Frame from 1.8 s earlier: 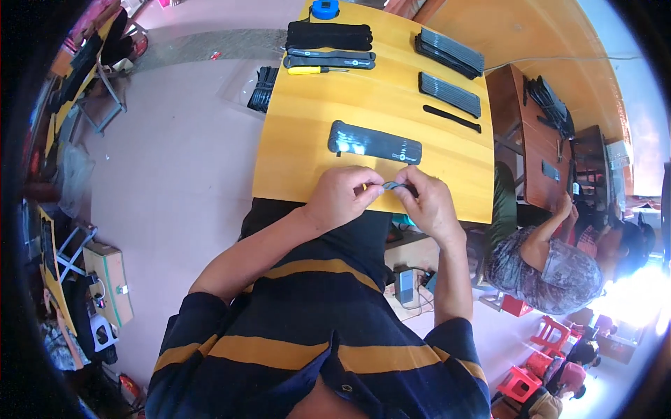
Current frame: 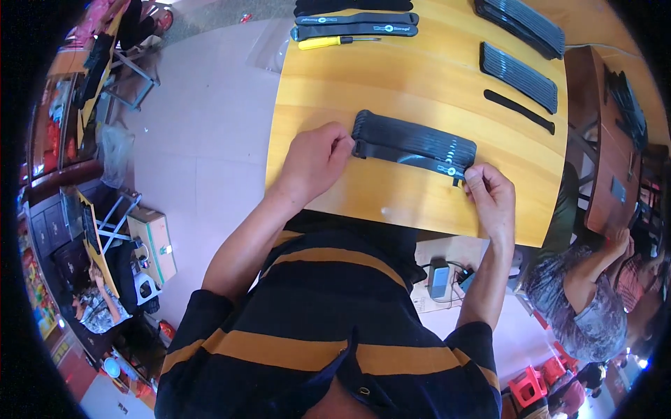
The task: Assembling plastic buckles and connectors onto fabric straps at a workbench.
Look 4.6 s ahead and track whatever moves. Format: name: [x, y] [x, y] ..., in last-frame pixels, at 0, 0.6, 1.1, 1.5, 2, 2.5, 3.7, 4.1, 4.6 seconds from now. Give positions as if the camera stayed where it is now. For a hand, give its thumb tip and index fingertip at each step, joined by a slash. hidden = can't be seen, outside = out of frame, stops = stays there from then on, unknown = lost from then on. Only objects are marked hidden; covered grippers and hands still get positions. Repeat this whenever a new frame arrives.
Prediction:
left hand: [348, 142]/[341, 148] [350, 141]/[341, 145] [350, 143]/[340, 146] [349, 143]/[339, 146] [348, 143]/[339, 147] [349, 140]/[340, 143] [406, 107]/[414, 90] [399, 106]/[409, 89] [438, 124]/[449, 107]
right hand: [467, 171]/[466, 181] [466, 172]/[466, 180] [466, 171]/[465, 180] [465, 169]/[465, 179] [464, 168]/[465, 179] [465, 165]/[467, 176] [417, 103]/[424, 73] [454, 116]/[454, 89] [457, 117]/[459, 92]

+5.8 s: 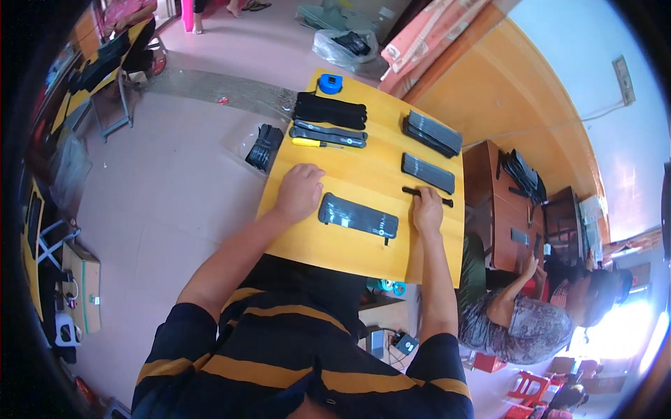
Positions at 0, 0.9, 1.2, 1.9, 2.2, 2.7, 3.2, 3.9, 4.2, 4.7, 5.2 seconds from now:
black hook-and-loop strap with logo: [429, 196] [412, 254] [406, 279] [377, 249] [367, 249] [357, 234] [354, 231] stops
left hand: [320, 186]/[322, 174] [322, 188]/[324, 178] [320, 196]/[323, 184] [337, 252]/[335, 255] [326, 245]/[326, 246] [313, 224]/[310, 229] [314, 221]/[306, 226] stops
right hand: [417, 198]/[419, 189] [412, 281]/[415, 261] [414, 282]/[413, 274] [400, 247]/[401, 244] [401, 252]/[402, 250] [398, 243]/[393, 248] [395, 239]/[391, 248] stops

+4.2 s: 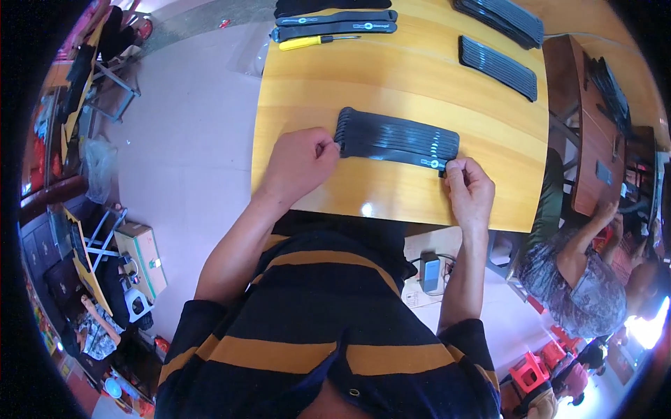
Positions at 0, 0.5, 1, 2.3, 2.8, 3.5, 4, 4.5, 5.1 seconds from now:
left hand: [335, 147]/[326, 154] [334, 148]/[326, 155] [332, 144]/[324, 152] [318, 124]/[318, 124] [407, 110]/[411, 86] [431, 130]/[439, 102] [374, 102]/[375, 78] [339, 98]/[331, 75] [290, 19]/outside
right hand: [450, 164]/[448, 171] [450, 163]/[447, 170] [447, 160]/[445, 169] [473, 142]/[485, 133] [409, 101]/[418, 75] [445, 106]/[449, 89] [450, 104]/[452, 90] [456, 107]/[457, 93] [439, 105]/[449, 88]

